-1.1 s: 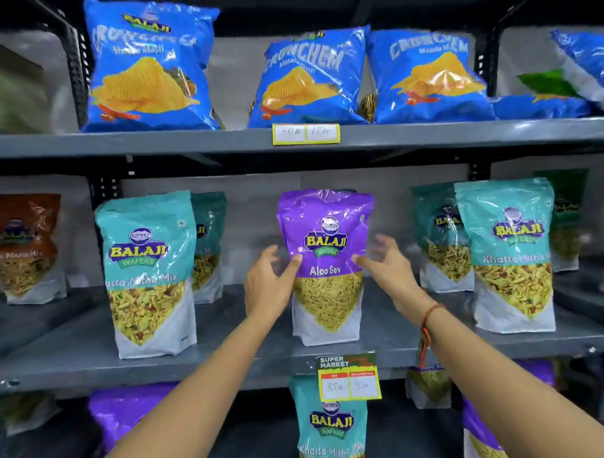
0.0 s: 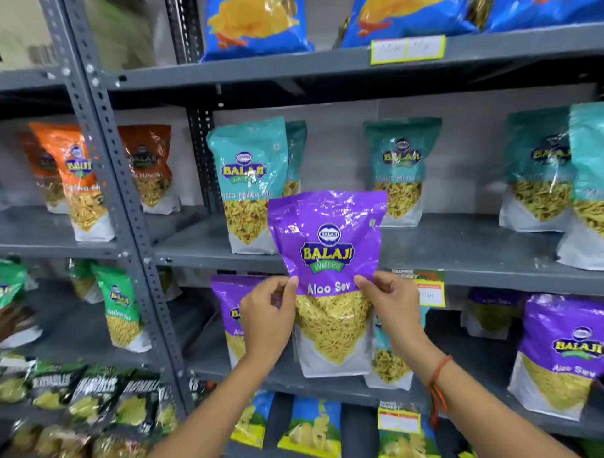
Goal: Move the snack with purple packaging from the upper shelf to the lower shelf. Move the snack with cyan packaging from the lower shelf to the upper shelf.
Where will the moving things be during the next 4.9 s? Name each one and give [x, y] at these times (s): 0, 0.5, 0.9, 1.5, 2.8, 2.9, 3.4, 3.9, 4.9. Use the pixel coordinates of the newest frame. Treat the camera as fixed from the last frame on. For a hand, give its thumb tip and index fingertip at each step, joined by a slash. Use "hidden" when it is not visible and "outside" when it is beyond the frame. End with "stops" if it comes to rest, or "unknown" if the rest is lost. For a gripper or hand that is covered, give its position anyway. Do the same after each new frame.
purple Balaji Aloo Sev pouch: [329, 283] [312, 329] [311, 337] stops
cyan Balaji Khatta Mitha Mix pouch: [391, 348] [391, 348] [391, 348] [391, 348] [407, 295] [403, 253] [382, 191] [378, 195] [407, 190]
left hand: [293, 278]/[295, 290] [286, 328]/[278, 343] [288, 334]/[284, 351] [368, 337]/[356, 325] [364, 277]/[368, 285] [361, 237]/[363, 242] [349, 171]/[352, 179] [374, 227]/[344, 204] [397, 242]/[373, 216]
right hand: [356, 274]/[366, 298] [329, 331]/[338, 343] [332, 345]/[330, 340] [415, 343]/[420, 335] [447, 283]/[450, 299] [444, 238]/[442, 251] [417, 176]/[418, 191] [389, 241]/[396, 218] [411, 238]/[433, 211]

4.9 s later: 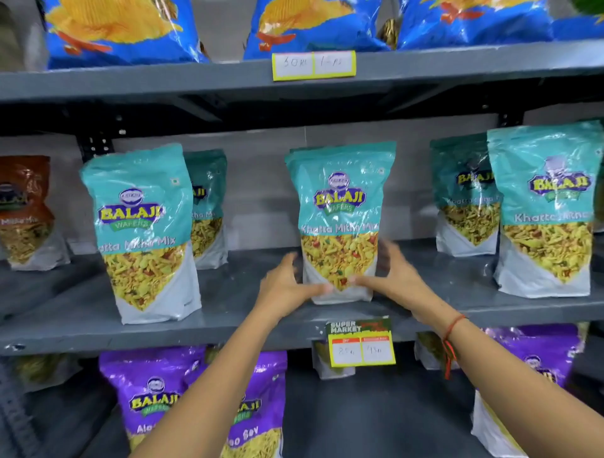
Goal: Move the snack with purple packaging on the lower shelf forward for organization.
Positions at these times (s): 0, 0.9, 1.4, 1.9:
purple Balaji Aloo Sev pouch: [253, 420] [243, 419] [306, 402] [343, 403]
left hand: [333, 288]/[305, 257] outside/[224, 448] [314, 449]/[289, 424] [351, 441]/[326, 426]
right hand: [348, 283]/[370, 245] outside/[271, 443] [325, 452]/[330, 424] [362, 442]/[364, 417]

